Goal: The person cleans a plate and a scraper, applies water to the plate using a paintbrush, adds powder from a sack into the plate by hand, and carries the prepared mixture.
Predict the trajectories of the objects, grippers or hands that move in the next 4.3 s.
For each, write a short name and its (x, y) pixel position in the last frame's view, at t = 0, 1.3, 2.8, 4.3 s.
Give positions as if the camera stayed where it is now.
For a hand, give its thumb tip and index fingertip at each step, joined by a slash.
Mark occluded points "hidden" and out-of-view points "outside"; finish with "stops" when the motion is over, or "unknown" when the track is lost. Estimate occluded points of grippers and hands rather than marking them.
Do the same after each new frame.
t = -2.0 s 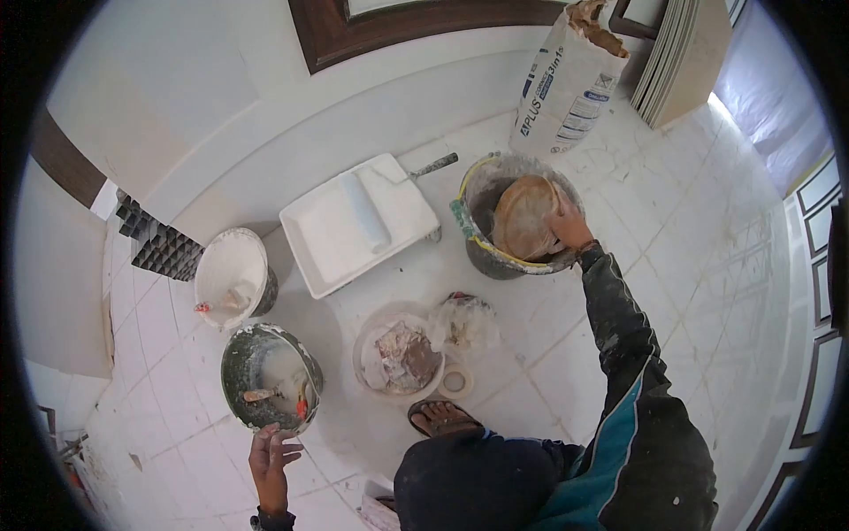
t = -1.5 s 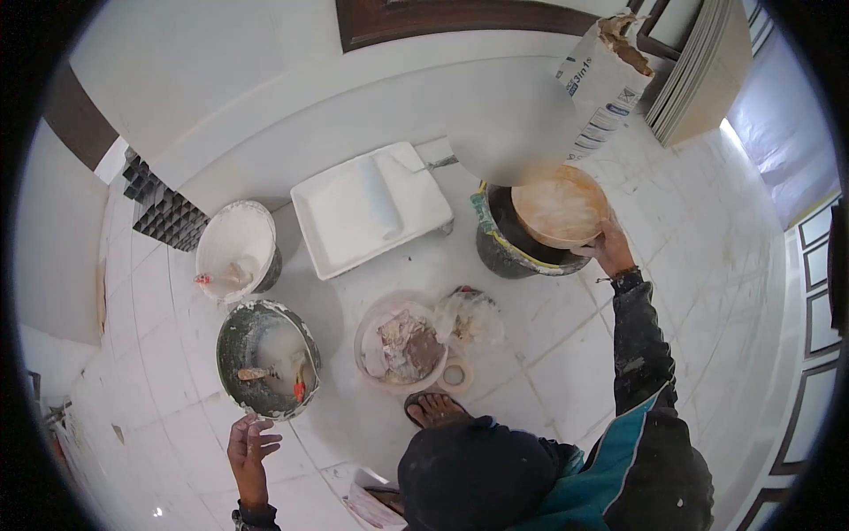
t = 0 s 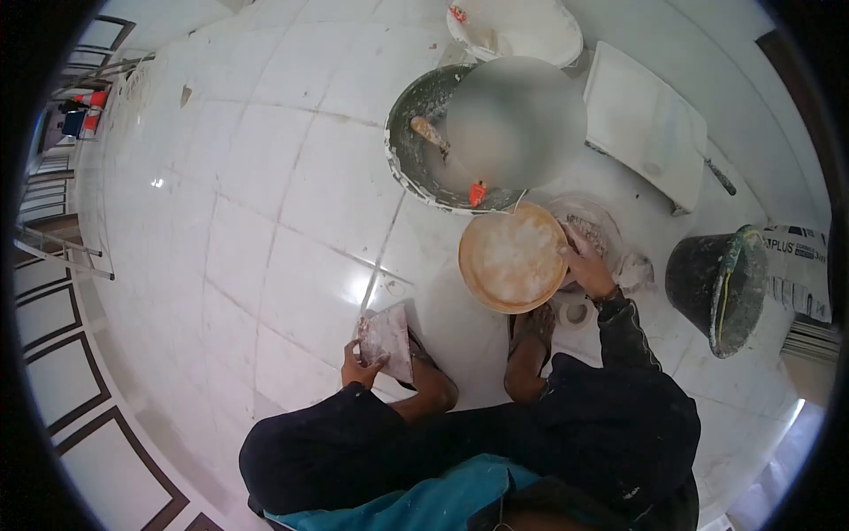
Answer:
red plaster-stained scraper: (385, 341) (410, 133) (435, 149) (440, 175)
paintbrush with orange-tipped handle: (478, 190) (504, 149) (489, 153) (489, 147)
left hand: (383, 357)/(358, 342) (397, 140)/(401, 122) (441, 171)/(443, 133) (417, 168)/(426, 136)
right hand: (559, 248)/(556, 221) (498, 164)/(491, 153) (479, 152)/(477, 148) (487, 159)/(486, 130)

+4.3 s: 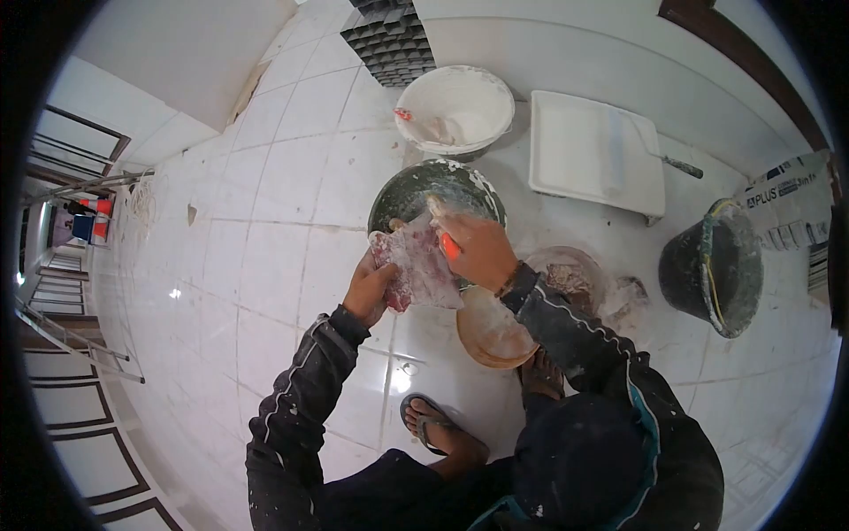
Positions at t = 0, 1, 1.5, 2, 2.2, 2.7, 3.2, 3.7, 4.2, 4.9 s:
red plaster-stained scraper: (417, 267) (408, 256) (417, 267) (397, 242) (400, 245) (390, 237) (402, 244) (396, 244) (403, 262) (401, 274)
paintbrush with orange-tipped handle: (444, 236) (453, 262) (446, 253) (452, 255) (465, 257) (454, 282) (477, 269) (456, 289) (454, 278) (457, 234)
left hand: (395, 267)/(398, 238) (372, 271)/(382, 262) (389, 285)/(401, 272) (386, 271)/(396, 259) (392, 273)/(398, 265) (388, 270)/(395, 259) (397, 279)/(408, 263) (395, 275)/(406, 261) (396, 300)/(408, 286) (376, 311)/(383, 299)
right hand: (447, 245)/(440, 221) (466, 272)/(445, 259) (451, 265)/(441, 253) (464, 280)/(442, 253) (474, 268)/(456, 234) (462, 302)/(448, 279) (474, 287)/(470, 265) (471, 310)/(459, 295) (464, 296)/(441, 273) (458, 241)/(453, 237)

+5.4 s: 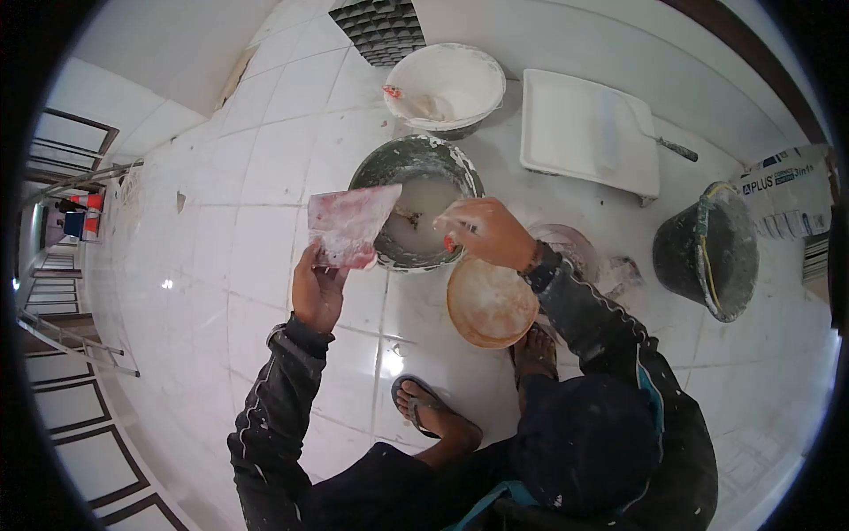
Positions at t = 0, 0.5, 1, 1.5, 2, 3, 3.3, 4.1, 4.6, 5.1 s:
orange round plate: (492, 299) (492, 299) (492, 299) (492, 299) (495, 298) (566, 357) (608, 295) (747, 230) (744, 249) (728, 257)
red plaster-stained scraper: (350, 226) (440, 210) (379, 212) (406, 199) stops
left hand: (314, 240)/(326, 232) (409, 243)/(423, 245) (358, 205)/(346, 203) (419, 311)/(419, 309) (454, 282)/(452, 268) (548, 305)/(552, 306) (577, 234)/(583, 239) (735, 197)/(733, 189) (734, 227)/(730, 220) (711, 230)/(710, 231)
right hand: (440, 242)/(443, 232) (477, 266)/(466, 253) (598, 288)/(594, 270) (566, 366)/(562, 350) (515, 349)/(540, 312) (629, 341)/(620, 307) (678, 330)/(663, 326) (636, 365)/(634, 358) stops

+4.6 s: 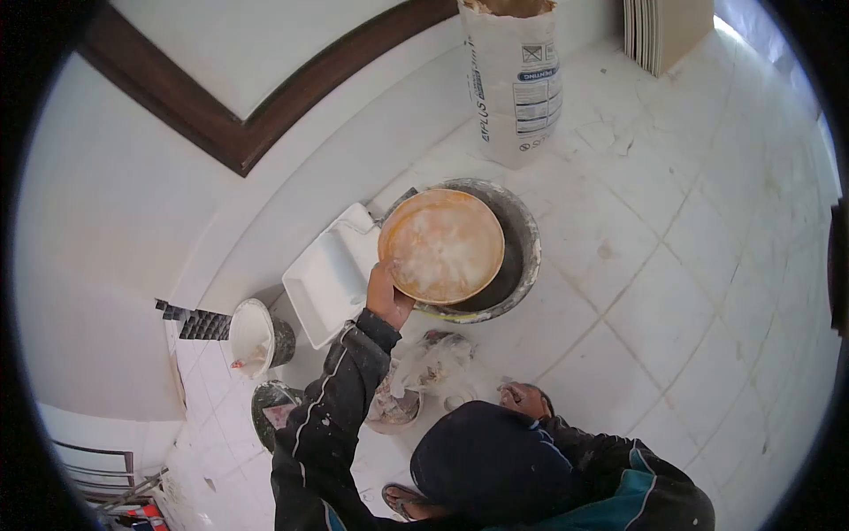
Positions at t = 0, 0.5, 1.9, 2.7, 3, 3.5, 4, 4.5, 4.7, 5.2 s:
orange round plate: (442, 246) (466, 251) (179, 261) outside outside outside outside outside (523, 2) (525, 14)
left hand: (400, 260)/(411, 244) (423, 261)/(427, 261) (188, 336)/(238, 320) (523, 190)/(452, 212) outside/(434, 21) (481, 30)/(468, 74) outside/(564, 34) (543, 51)/(540, 65) (537, 43)/(538, 67) (533, 58)/(535, 76)
right hand: (508, 393)/(502, 389) (506, 392)/(501, 390) (550, 291)/(541, 285) (730, 124)/(719, 125) outside (518, 99)/(508, 102) (531, 79)/(515, 84) (514, 24)/(502, 31) (523, 24)/(500, 28) (518, 1)/(503, 6)

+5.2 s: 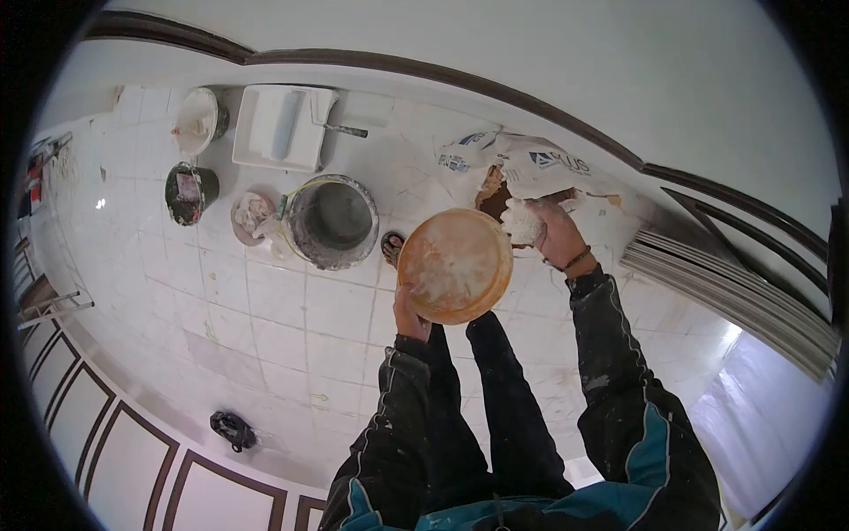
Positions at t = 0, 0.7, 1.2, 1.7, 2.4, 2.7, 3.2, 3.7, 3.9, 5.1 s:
orange round plate: (455, 265) (463, 266) (462, 262) (459, 260) (458, 261) (437, 267) (430, 272) (420, 265) (415, 263) (426, 258)
left hand: (407, 282)/(417, 268) (415, 277)/(423, 262) (418, 276)/(425, 262) (413, 274)/(418, 256) (412, 277)/(420, 262) (394, 290)/(396, 272) (376, 295)/(386, 278) (376, 295)/(380, 277) (370, 293)/(378, 275) (383, 286)/(389, 268)
right hand: (523, 223)/(517, 205) (471, 238)/(470, 222) (473, 245)/(474, 223) (492, 245)/(492, 227) (525, 219)/(523, 200) (501, 187)/(502, 171) (479, 194)/(481, 181) (485, 206)/(486, 189) (493, 201)/(493, 182) (530, 203)/(527, 186)

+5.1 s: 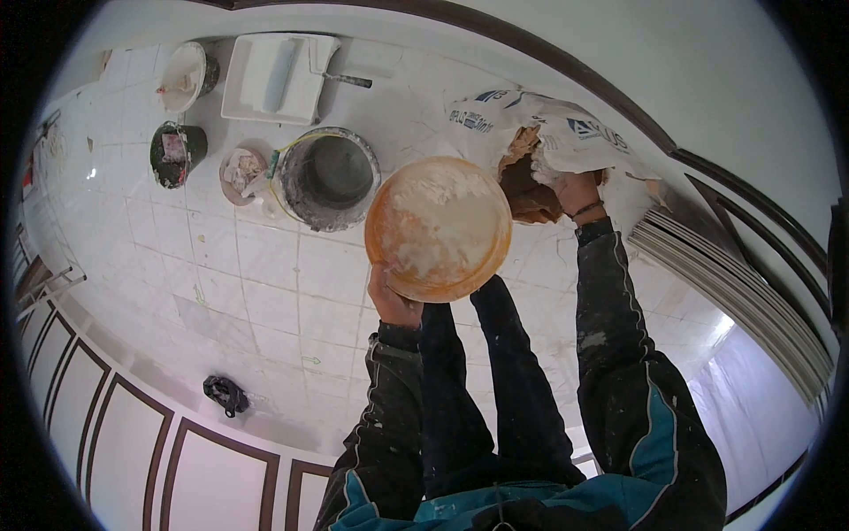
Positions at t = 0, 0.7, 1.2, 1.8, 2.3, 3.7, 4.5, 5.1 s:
orange round plate: (439, 228) (431, 229) (430, 231) (438, 230) (438, 227) (415, 220) (442, 214) (451, 220)
left hand: (389, 260)/(394, 238) (382, 263)/(387, 241) (380, 264)/(388, 242) (392, 263)/(398, 241) (391, 261)/(400, 241) (393, 256)/(384, 240) (381, 249)/(390, 220) (395, 250)/(403, 231)
right hand: (556, 174)/(553, 154) (575, 167)/(564, 149) (568, 169)/(556, 154) (438, 226)/(430, 216) (439, 234)/(438, 215) (510, 158)/(506, 147) (521, 155)/(520, 138) (546, 177)/(542, 160)

